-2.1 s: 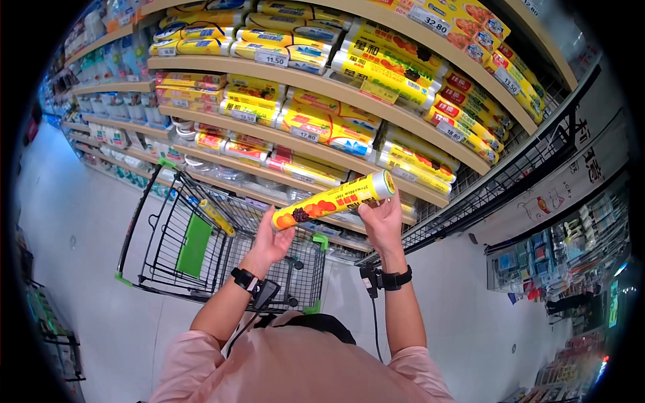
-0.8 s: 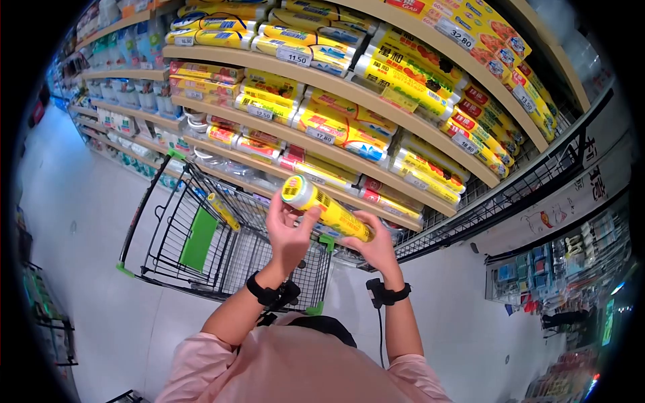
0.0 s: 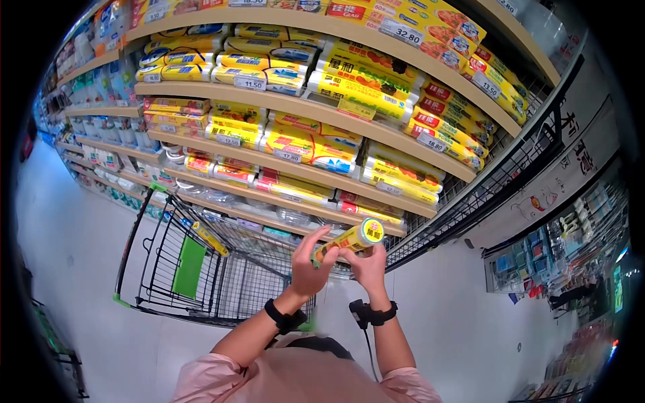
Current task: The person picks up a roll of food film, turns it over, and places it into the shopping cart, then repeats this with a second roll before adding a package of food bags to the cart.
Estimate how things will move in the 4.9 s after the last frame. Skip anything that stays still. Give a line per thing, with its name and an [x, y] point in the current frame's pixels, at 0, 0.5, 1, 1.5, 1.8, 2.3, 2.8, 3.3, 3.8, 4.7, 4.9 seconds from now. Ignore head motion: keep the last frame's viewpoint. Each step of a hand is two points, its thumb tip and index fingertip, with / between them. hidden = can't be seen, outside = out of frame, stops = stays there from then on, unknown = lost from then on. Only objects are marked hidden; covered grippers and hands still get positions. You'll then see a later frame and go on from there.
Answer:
long yellow food film roll with fruit print: [348, 241] [394, 240] [408, 207] [405, 173] [405, 161] [409, 161] [406, 158] [406, 158] hidden hidden hidden
left hand: [334, 250]/[326, 229] [344, 237]/[339, 226] [367, 201]/[361, 194] [371, 171]/[367, 162] [372, 155]/[371, 146] [378, 141]/[376, 124] [376, 161]/[377, 154] [277, 295]/[278, 293] [207, 275]/[199, 272] [205, 238]/[198, 230] [207, 239]/[200, 232]
right hand: [341, 250]/[358, 231] [423, 245]/[429, 237] [442, 221]/[448, 215] [440, 196]/[451, 188] [439, 179]/[446, 172] [440, 164]/[442, 157] [439, 185]/[444, 176] [379, 294]/[380, 297] [342, 303]/[339, 308] [307, 321]/[308, 321] [306, 319]/[308, 318]

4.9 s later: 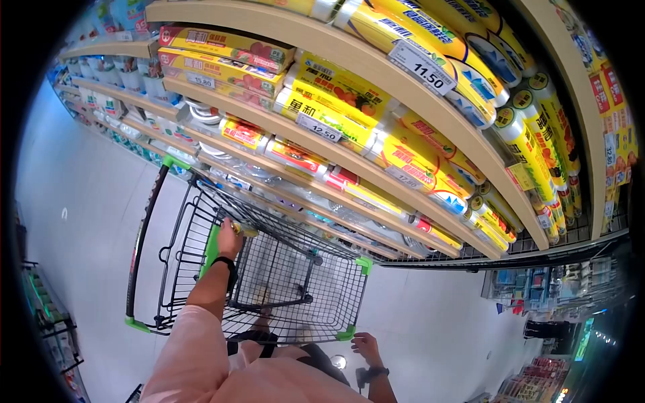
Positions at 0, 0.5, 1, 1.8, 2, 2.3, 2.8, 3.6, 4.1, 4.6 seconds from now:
long yellow roll with green Foodfilm lettering: [243, 229] [293, 279] [388, 317] [430, 306] [443, 298] [469, 282] [486, 255] [511, 215] [502, 208] [501, 204]
left hand: [242, 232]/[233, 222] [305, 293]/[301, 273] [397, 339]/[394, 319] [407, 319]/[405, 304] [423, 311]/[418, 293] [463, 290]/[462, 267] [480, 243]/[477, 226] [492, 196]/[498, 183] [492, 195]/[499, 183] [489, 203]/[493, 185]
right hand: [355, 339]/[354, 335] [338, 319]/[339, 310] [390, 335]/[396, 321] [468, 322]/[468, 311] [478, 321]/[479, 308] [488, 309]/[497, 296] [501, 289]/[508, 280] [521, 256]/[531, 245] [518, 238]/[518, 238] [512, 235]/[515, 232]

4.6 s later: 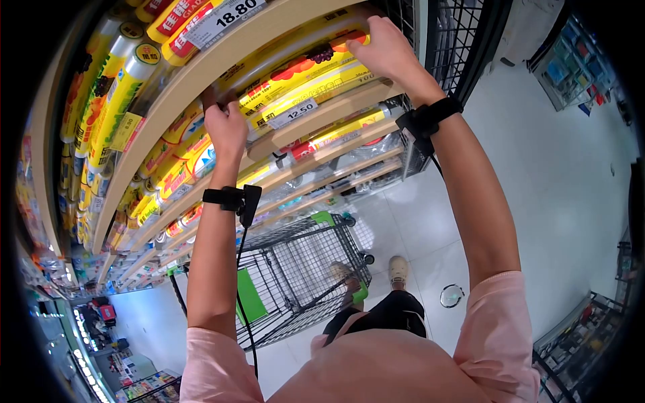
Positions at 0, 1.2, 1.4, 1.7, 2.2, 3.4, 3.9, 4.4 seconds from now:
black wire shopping cart with green trim: [280, 277] [280, 277] [280, 277] [280, 277] [280, 277] [259, 287] [242, 290] [234, 295]
left hand: [234, 97]/[215, 84] [293, 320]/[292, 318] [293, 331]/[292, 329] [279, 359]/[275, 351] [257, 379]/[253, 376] [232, 354]/[231, 353] [226, 350]/[224, 346] [236, 344]/[237, 343]
right hand: [348, 44]/[366, 28] [403, 272]/[400, 266] [394, 280]/[391, 273] [385, 299]/[382, 294] [367, 339]/[365, 332] [344, 295]/[349, 287] [304, 288]/[308, 282] [286, 289]/[290, 283]

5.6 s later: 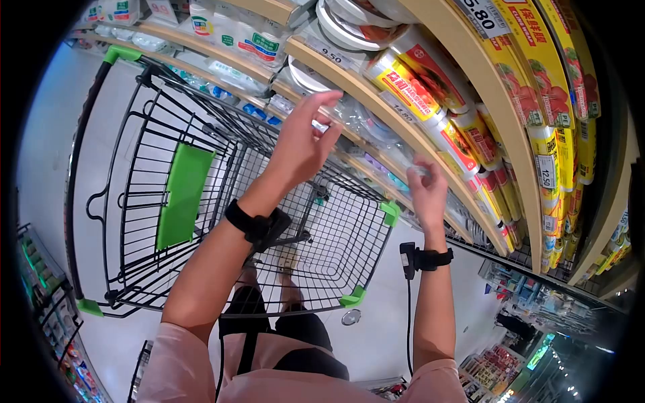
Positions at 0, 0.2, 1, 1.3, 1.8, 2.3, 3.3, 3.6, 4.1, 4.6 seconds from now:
short yellow and red food bag roll: [433, 69] [433, 69] [423, 70] [412, 103] [365, 269] [402, 356] [430, 381] [426, 382] [429, 374] [417, 369]
left hand: [341, 128]/[341, 99] [380, 87]/[372, 52] [417, 80]/[390, 53] [390, 102]/[358, 73] [333, 278]/[323, 248] [374, 397]/[385, 382] outside/[428, 397] outside/[421, 402] outside/[412, 384] outside/[415, 391]
right hand: [412, 171]/[416, 159] [439, 133]/[456, 118] [454, 117]/[465, 107] [461, 141]/[464, 133] [412, 276]/[407, 254] [445, 344]/[437, 325] [453, 382]/[466, 356] [456, 377]/[464, 354] [449, 382]/[472, 356] [445, 364]/[448, 341]

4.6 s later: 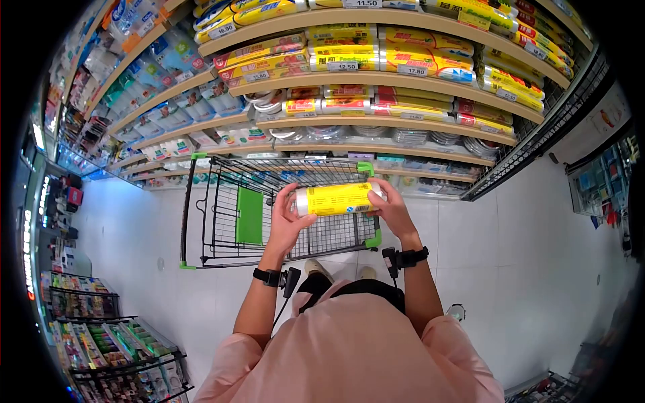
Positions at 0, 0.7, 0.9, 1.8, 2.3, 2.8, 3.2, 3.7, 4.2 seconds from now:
short yellow and red food bag roll: [338, 199] [308, 190] [300, 190] [289, 209] [287, 205] stops
left hand: [315, 218]/[300, 186] [282, 202]/[278, 178] [274, 201]/[272, 180] [278, 224]/[273, 215] [288, 214]/[284, 216] [286, 214]/[282, 215] [281, 206]/[281, 206] [271, 196]/[272, 197] [263, 215]/[260, 213]
right hand: [370, 193]/[369, 180] [323, 187]/[328, 170] [312, 188]/[319, 171] [308, 209]/[315, 200] [325, 238]/[332, 239] [328, 240]/[334, 244] [337, 221]/[341, 226] [360, 189]/[359, 194] [365, 189]/[362, 186]

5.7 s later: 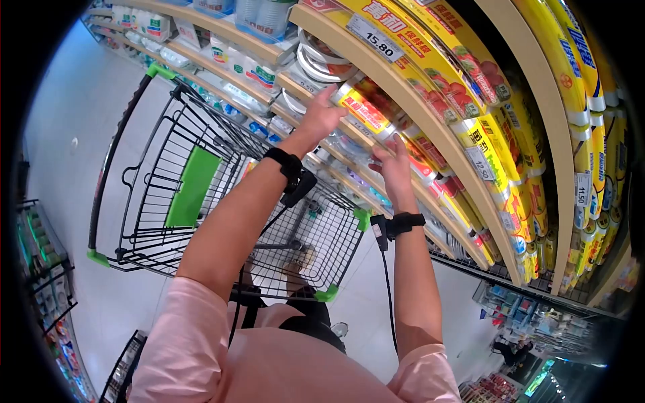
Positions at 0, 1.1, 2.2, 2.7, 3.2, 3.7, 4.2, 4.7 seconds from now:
short yellow and red food bag roll: [364, 112] [354, 140] [301, 262] [308, 282] [304, 291] [292, 305] [289, 283] [292, 279]
left hand: [347, 109]/[335, 87] [330, 129]/[318, 116] [273, 330]/[267, 282] [280, 361]/[272, 317] [269, 360]/[284, 342] [264, 357]/[286, 361] [253, 336]/[257, 311] [274, 347]/[254, 301]
right hand: [376, 148]/[393, 137] [390, 170]/[395, 158] [366, 262]/[336, 240] [348, 265]/[323, 244] [345, 272]/[316, 248] [325, 277]/[306, 256] [334, 286]/[325, 254] [341, 287]/[324, 260]

